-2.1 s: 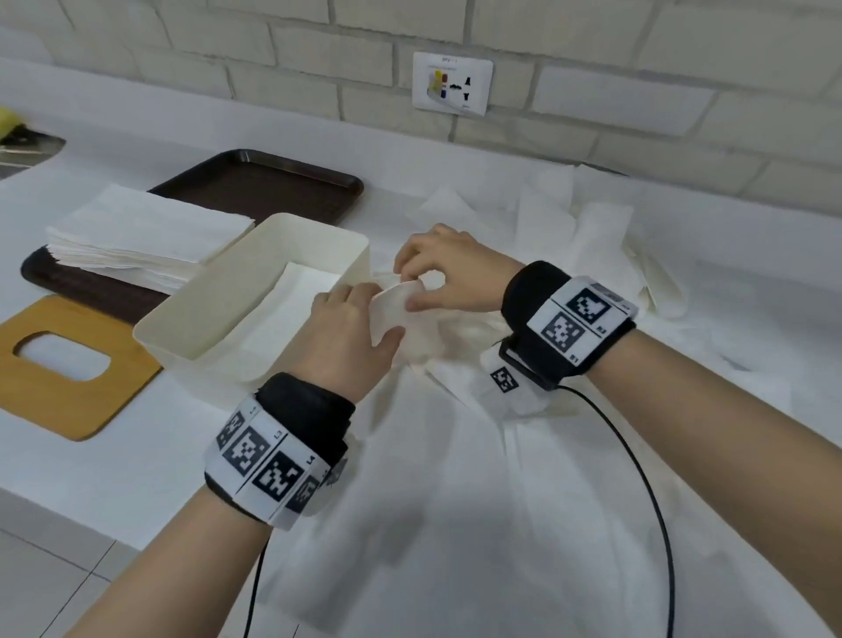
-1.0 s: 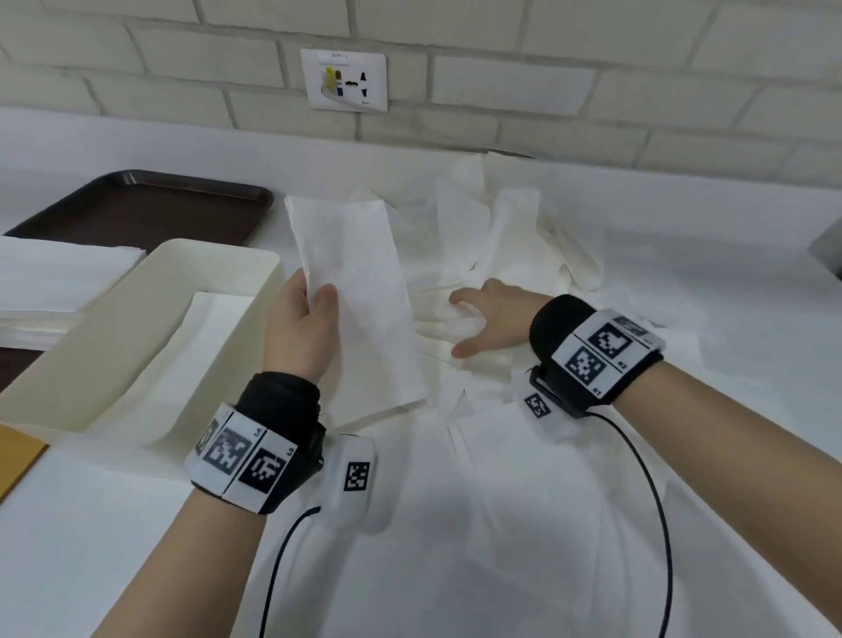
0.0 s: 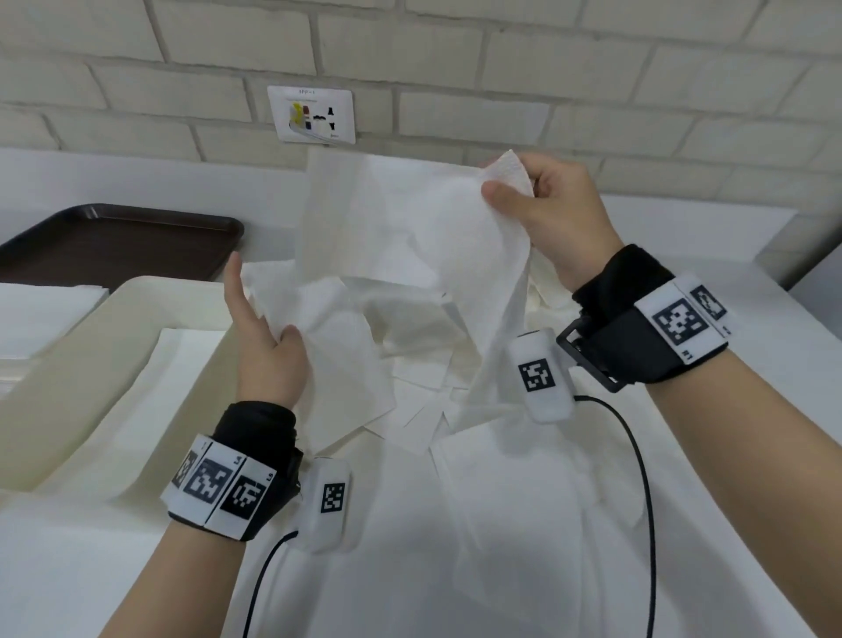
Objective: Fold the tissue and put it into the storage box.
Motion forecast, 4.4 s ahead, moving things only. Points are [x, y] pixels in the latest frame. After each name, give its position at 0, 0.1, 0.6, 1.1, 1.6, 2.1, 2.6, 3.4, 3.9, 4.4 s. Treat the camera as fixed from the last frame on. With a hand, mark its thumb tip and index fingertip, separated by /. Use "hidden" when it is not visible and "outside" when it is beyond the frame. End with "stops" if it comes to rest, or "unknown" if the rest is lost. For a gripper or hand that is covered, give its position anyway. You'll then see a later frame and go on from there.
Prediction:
white tissue stack: [329, 353] [337, 347] [369, 294] [294, 254] [403, 302] [398, 297] [340, 348] [339, 347] [390, 339] [388, 358]
left hand: [288, 330]/[241, 251] [292, 329]/[294, 256] [340, 217]/[360, 226] [263, 220]/[280, 222] [378, 295]/[369, 333] [390, 272]/[388, 249] [319, 317]/[259, 251] [305, 282]/[316, 262] [347, 269]/[374, 282] [338, 286]/[362, 295]
right hand: [484, 183]/[476, 178] [492, 165]/[489, 150] [468, 215]/[460, 207] [487, 203]/[468, 209] [421, 183]/[416, 201] [431, 187]/[419, 194] [441, 350]/[428, 305] [467, 188]/[452, 198] [445, 187]/[439, 227] [471, 183]/[470, 181]

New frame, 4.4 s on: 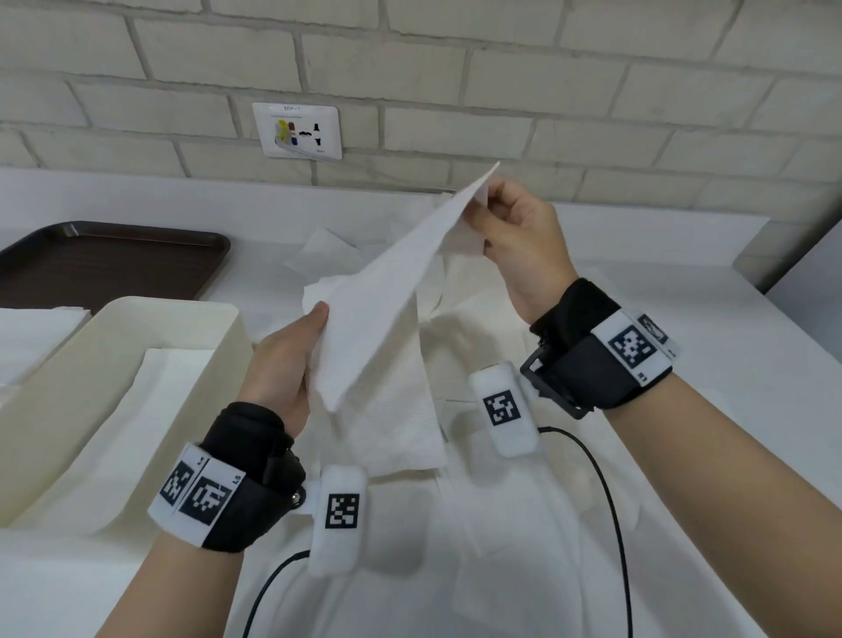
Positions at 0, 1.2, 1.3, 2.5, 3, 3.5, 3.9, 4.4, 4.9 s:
white tissue stack: [379, 375] [369, 323] [368, 322] [328, 303] [322, 320] [331, 307] [323, 302] [301, 288] [326, 354]
left hand: [327, 303]/[352, 311] [347, 301]/[294, 242] [349, 323]/[286, 267] [318, 321]/[271, 282] [312, 325]/[277, 285] [306, 300]/[287, 273] [316, 327]/[283, 292] [282, 301]/[187, 251] [311, 368]/[306, 350]
right hand: [457, 201]/[456, 198] [394, 312]/[400, 280] [395, 311]/[400, 278] [356, 323]/[368, 295] [348, 323]/[361, 289] [354, 288]/[359, 271] [353, 321]/[354, 301] [372, 280]/[349, 261] [385, 341]/[358, 327]

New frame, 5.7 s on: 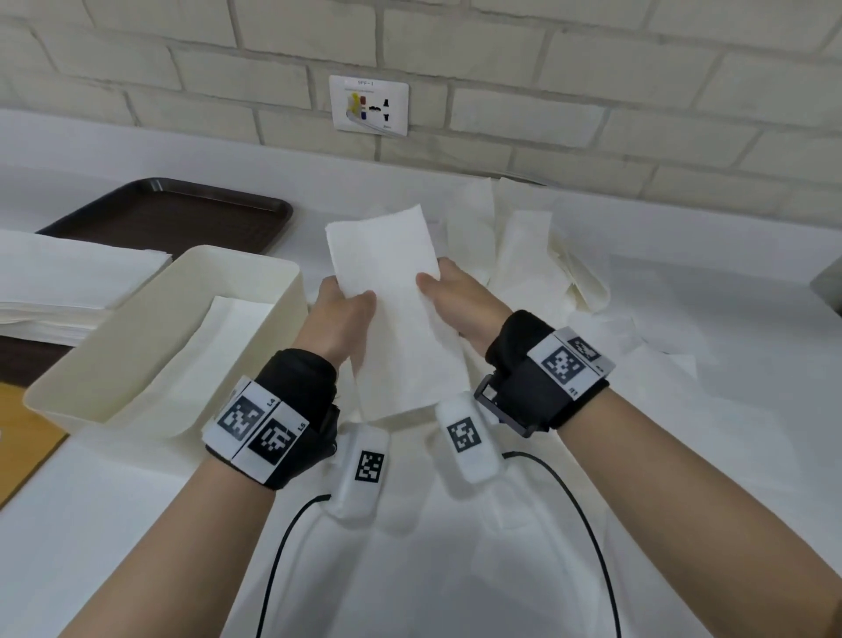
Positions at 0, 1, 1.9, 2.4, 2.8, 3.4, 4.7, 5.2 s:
white tissue stack: [395, 313] [280, 309] [208, 360] [214, 359] [197, 358] stops
white tissue stack: hidden hidden hidden hidden hidden hidden [379, 311] [360, 317]
left hand: [375, 288]/[362, 285] [271, 359]/[252, 294] [155, 428]/[180, 379] [185, 428]/[202, 395] [199, 350]/[209, 354] [374, 373]/[374, 362] [356, 259]/[356, 251] [328, 291]/[348, 293]
right hand: [418, 274]/[414, 269] [330, 219]/[326, 191] [256, 315]/[254, 309] [243, 328]/[235, 327] [230, 270]/[227, 285] [409, 398]/[402, 394] [433, 357]/[445, 326] [470, 330]/[461, 332]

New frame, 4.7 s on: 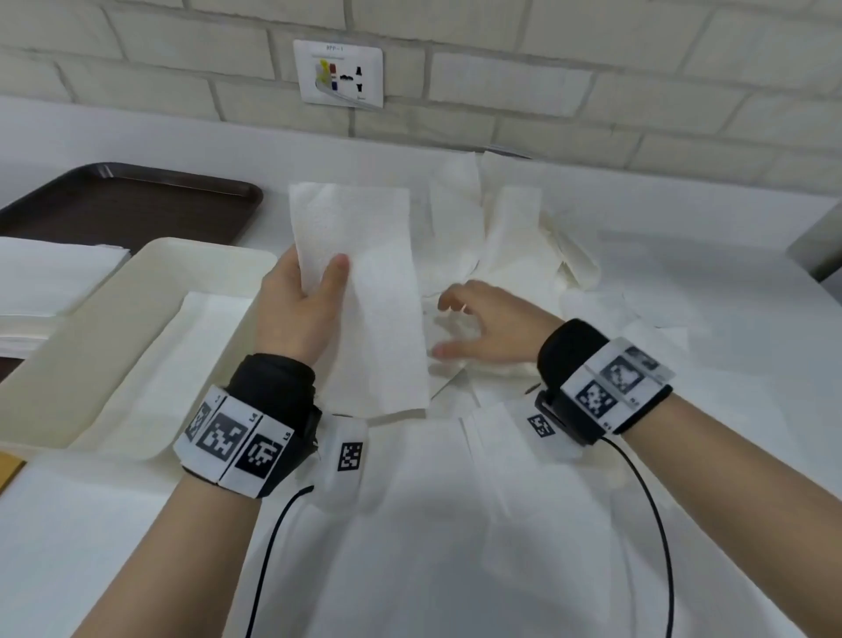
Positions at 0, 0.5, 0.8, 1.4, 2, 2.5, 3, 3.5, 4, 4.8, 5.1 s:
white tissue stack: [368, 303] [348, 309] [351, 320] [359, 320] [349, 285] [346, 240] [433, 182] [405, 168] [444, 212] [354, 269] [359, 282]
left hand: [340, 247]/[339, 237] [311, 283]/[334, 285] [315, 293]/[333, 282] [312, 292]/[316, 222] [325, 251]/[328, 208] [319, 187]/[334, 162] [476, 104]/[486, 113] [364, 133]/[385, 153] [408, 136]/[449, 143] [322, 220]/[283, 166] [328, 232]/[288, 174]
right hand: [428, 347]/[437, 313] [464, 315]/[454, 318] [472, 260]/[466, 275] [541, 145]/[533, 166] outside outside [515, 1]/[507, 30] [526, 37]/[519, 50] [457, 62]/[458, 82] [481, 360]/[443, 283] [455, 282]/[446, 275]

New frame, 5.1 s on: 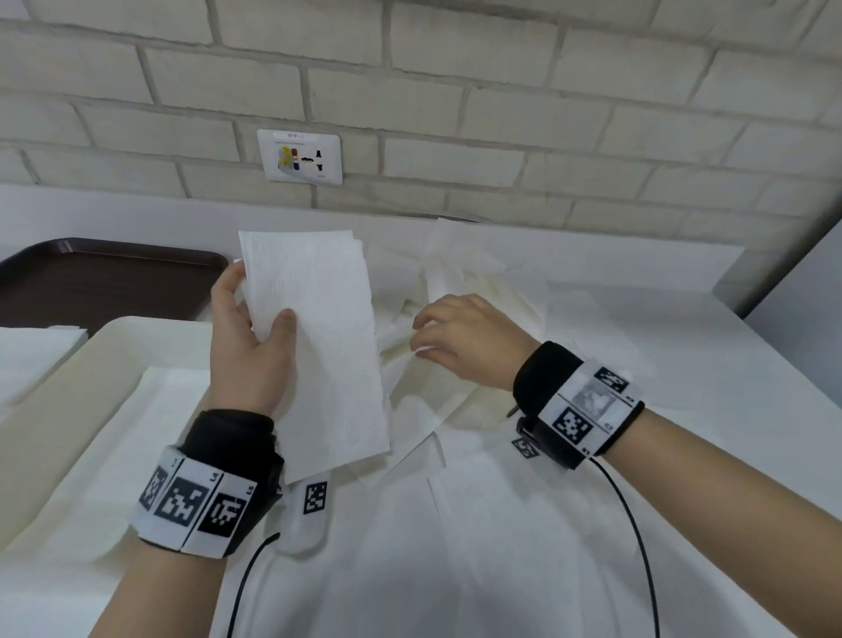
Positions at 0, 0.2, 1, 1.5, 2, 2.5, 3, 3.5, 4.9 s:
white tissue stack: [320, 353] [312, 353] [387, 329] [376, 337] [381, 294] [374, 312] [360, 314] [349, 364] [313, 342]
left hand: [288, 308]/[249, 257] [271, 319]/[234, 258] [370, 296]/[362, 264] [350, 302]/[316, 269] [365, 315]/[340, 286] [362, 325]/[333, 288] [344, 332]/[322, 299] [331, 376]/[340, 353] [316, 346]/[285, 330]
right hand: [412, 346]/[404, 338] [435, 275]/[438, 288] [414, 295]/[416, 294] [398, 329]/[411, 278] [399, 318]/[408, 266] [392, 326]/[391, 303] [392, 324]/[392, 307] [409, 326]/[371, 314] [335, 311]/[323, 293]

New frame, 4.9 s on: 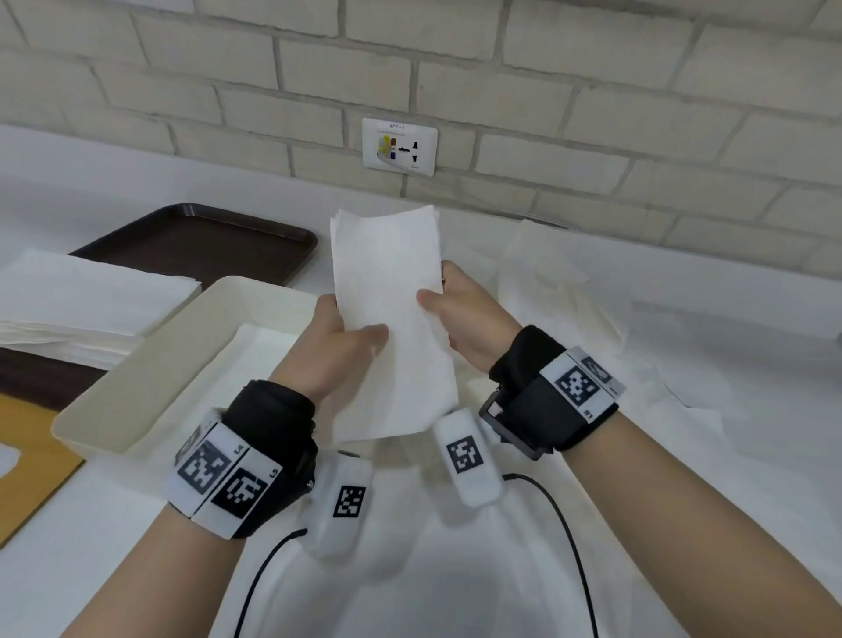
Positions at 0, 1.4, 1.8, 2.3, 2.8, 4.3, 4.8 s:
white tissue stack: [392, 322] [217, 386] [230, 391] stops
white tissue stack: hidden hidden hidden hidden hidden [395, 376] [485, 345]
left hand: [397, 326]/[368, 307] [156, 432]/[184, 396] [187, 427]/[178, 409] [302, 359]/[306, 345] [419, 409]/[403, 386] [365, 347]/[378, 338] [449, 313]/[478, 315]
right hand: [417, 296]/[407, 277] [287, 337]/[287, 344] [282, 324]/[279, 323] [410, 396]/[410, 381] [437, 429]/[413, 419] [544, 246]/[533, 263] [525, 290]/[514, 298]

